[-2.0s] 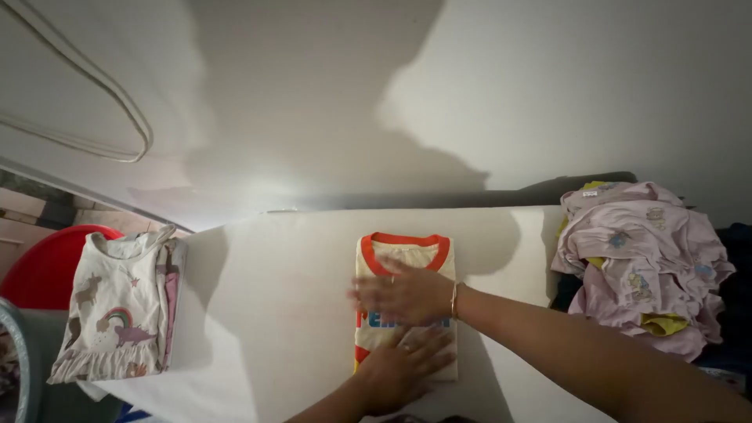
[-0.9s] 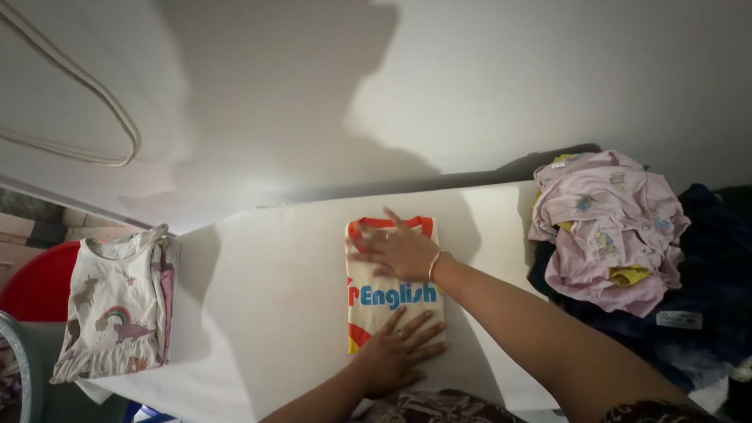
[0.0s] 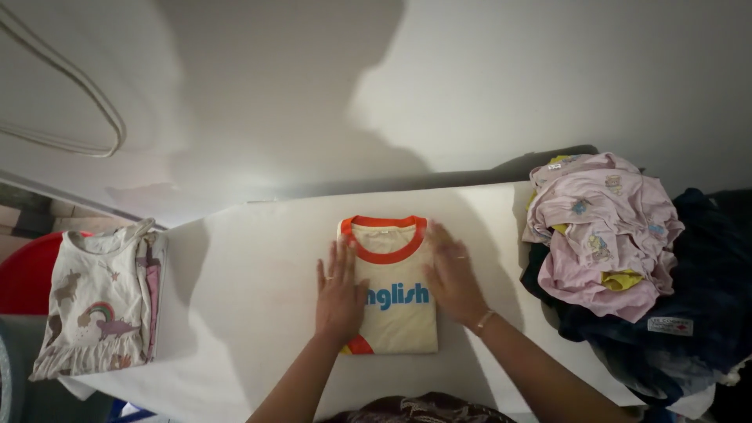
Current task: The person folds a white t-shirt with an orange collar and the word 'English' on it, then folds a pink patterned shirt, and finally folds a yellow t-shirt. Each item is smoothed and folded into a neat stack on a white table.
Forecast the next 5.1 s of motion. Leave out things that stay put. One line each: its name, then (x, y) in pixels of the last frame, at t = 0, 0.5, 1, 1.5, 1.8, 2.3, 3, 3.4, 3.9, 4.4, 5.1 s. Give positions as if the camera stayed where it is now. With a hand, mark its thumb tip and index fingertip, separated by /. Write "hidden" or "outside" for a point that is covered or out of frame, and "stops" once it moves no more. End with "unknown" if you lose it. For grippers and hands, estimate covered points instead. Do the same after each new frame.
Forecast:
white 'English' t-shirt with orange collar: (387, 287) (387, 287) (350, 296) (147, 307) (120, 309) (122, 319) (108, 324) stops
pink patterned long-sleeve shirt: (605, 233) (605, 233) (605, 233) (605, 233) (605, 233) (605, 233) (605, 233) (628, 217) (641, 221) (538, 239) (500, 261)
yellow t-shirt bunched with pink and dark clothes: (620, 280) (620, 280) (620, 280) (620, 280) (620, 280) (620, 280) (620, 280) (636, 264) (656, 243) (676, 223) (634, 241)
left hand: (367, 279)/(350, 241) (362, 290)/(334, 289) (323, 292)/(316, 280) (117, 312)/(105, 304) (92, 315)/(93, 311) (105, 330)/(96, 327) (367, 295)/(353, 253) (400, 303)/(393, 267) (415, 285)/(404, 253) (487, 283)/(482, 276) (456, 259)/(451, 266)
right hand: (427, 266)/(430, 231) (415, 308)/(433, 277) (382, 299)/(386, 274) (199, 306)/(206, 280) (172, 314)/(187, 285) (178, 329)/(186, 296) (438, 262)/(445, 240) (637, 248)/(669, 236) (666, 263)/(675, 247) (499, 338)/(494, 324) (519, 303)/(528, 284)

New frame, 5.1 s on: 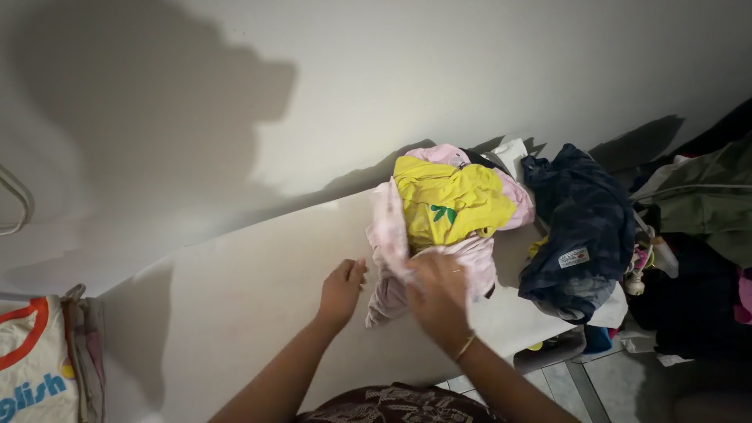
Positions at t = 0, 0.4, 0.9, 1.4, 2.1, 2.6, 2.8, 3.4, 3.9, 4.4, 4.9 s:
pink patterned long-sleeve shirt: (405, 256) (373, 266) (356, 269) (251, 323) (246, 326) (278, 282) (283, 289) (284, 300) (277, 300) (302, 287) (244, 271)
yellow t-shirt bunched with pink and dark clothes: (454, 202) (437, 210) (427, 193) (489, 200) (448, 211) stops
left hand: (363, 264)/(364, 272) (353, 282)/(359, 275) (295, 290)/(308, 281) (161, 367)/(134, 376) (159, 368)/(154, 372) (208, 320)/(206, 307) (234, 321)/(227, 309) (216, 314)/(206, 309) (172, 310)/(176, 305) (212, 306)/(197, 284) (88, 267)/(67, 256)
right hand: (406, 285)/(409, 265) (372, 260)/(375, 235) (454, 209)/(459, 190) (488, 228)/(509, 202) (301, 342)/(309, 327) (380, 199)/(383, 203) (382, 225)/(386, 203) (295, 276)/(293, 267) (332, 219)/(330, 220) (355, 196)/(354, 199) (346, 192)/(349, 195)

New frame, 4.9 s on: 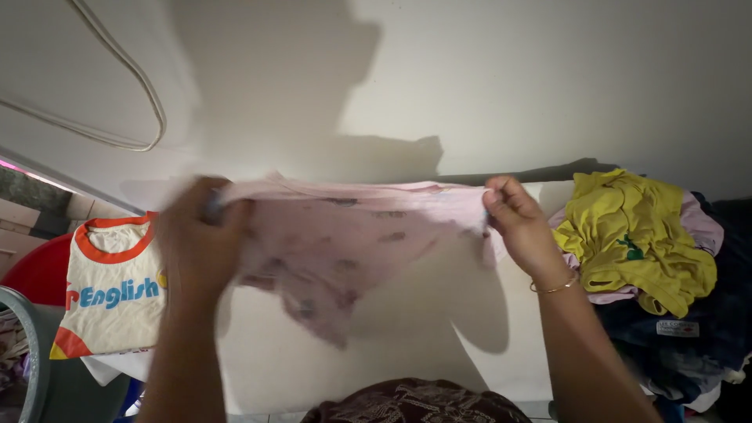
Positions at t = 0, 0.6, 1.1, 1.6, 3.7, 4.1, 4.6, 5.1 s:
pink patterned long-sleeve shirt: (347, 235) (379, 312) (379, 312) (368, 310) (468, 231) (375, 272) (390, 266) (386, 255)
left hand: (243, 199)/(227, 184) (333, 311)/(333, 303) (342, 309)/(332, 299) (348, 316)/(339, 300) (387, 287)/(397, 256) (278, 317)/(273, 317) (288, 333)/(283, 343) (267, 319)/(271, 320)
right hand: (484, 189)/(484, 193) (476, 297)/(476, 286) (458, 288)/(466, 265) (361, 297)/(365, 291) (493, 44)/(484, 33) (358, 198)/(350, 163) (498, 295)/(519, 298) (511, 291)/(509, 290)

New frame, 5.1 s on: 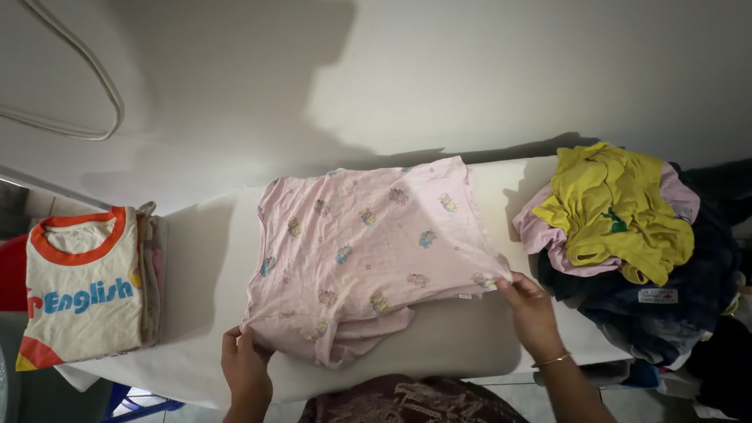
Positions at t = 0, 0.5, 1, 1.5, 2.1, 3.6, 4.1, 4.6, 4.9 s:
pink patterned long-sleeve shirt: (370, 253) (374, 263) (379, 288) (383, 294) (387, 293) (383, 279) (380, 264) stops
left hand: (247, 329)/(252, 328) (250, 349)/(247, 355) (258, 369)/(243, 376) (259, 272)/(244, 264) (290, 200)/(279, 214) (275, 190)/(283, 196) (264, 190)/(251, 185) (366, 260)/(354, 228) (293, 285)/(270, 261)
right hand: (498, 283)/(496, 281) (519, 323)/(518, 318) (528, 347)/(530, 341) (504, 237)/(508, 236) (477, 206)/(485, 210) (482, 182)/(494, 168) (469, 181)/(461, 167) (408, 252)/(411, 223) (475, 251)/(479, 223)

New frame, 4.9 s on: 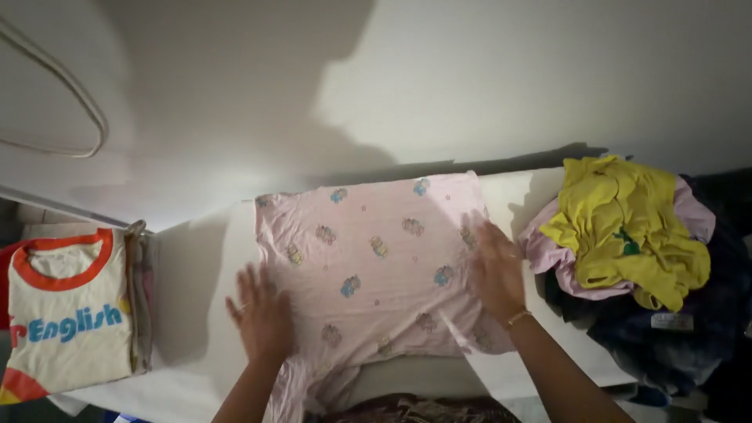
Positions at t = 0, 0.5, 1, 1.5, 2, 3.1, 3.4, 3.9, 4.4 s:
pink patterned long-sleeve shirt: (376, 270) (370, 273) (377, 280) (377, 287) (383, 286) (376, 292) stops
left hand: (287, 297)/(262, 272) (261, 340)/(255, 339) (267, 374)/(236, 372) outside/(265, 412) outside (238, 389)/(224, 381) (257, 381)/(219, 367) (359, 329)/(344, 290) (275, 308)/(260, 291)
right hand: (475, 261)/(480, 231) (485, 307)/(501, 296) (503, 318)/(526, 302) (460, 336)/(465, 302) (463, 334)/(467, 301) (526, 344)/(534, 315) (513, 340)/(528, 300) (405, 311)/(407, 275) (496, 299)/(505, 270)

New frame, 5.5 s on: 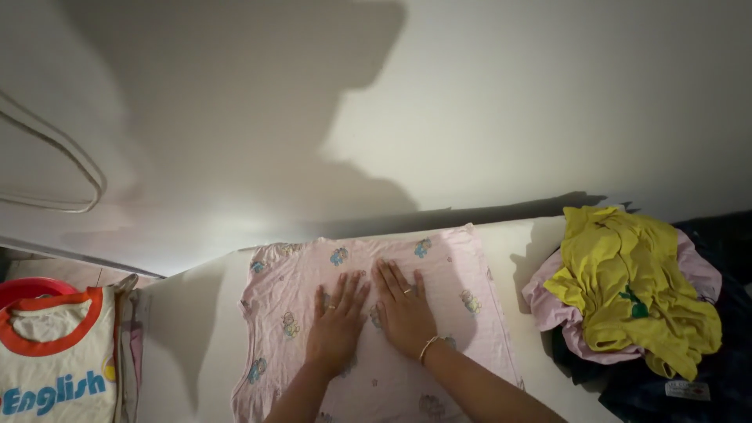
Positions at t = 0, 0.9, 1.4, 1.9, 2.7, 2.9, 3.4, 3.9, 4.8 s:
left hand: (356, 313)/(357, 281) (350, 295)/(340, 261) (322, 312)/(303, 280) (272, 359)/(251, 324) (277, 398)/(251, 364) (290, 404)/(266, 379) outside/(260, 402) (386, 403)/(375, 360) (358, 366)/(344, 323)
right hand: (379, 304)/(378, 269) (396, 294)/(393, 267) (412, 298)/(421, 263) (475, 333)/(484, 296) (488, 374)/(503, 339) (462, 378)/(473, 340) (497, 413)/(506, 366) (432, 397)/(429, 357) (391, 356)/(390, 315)

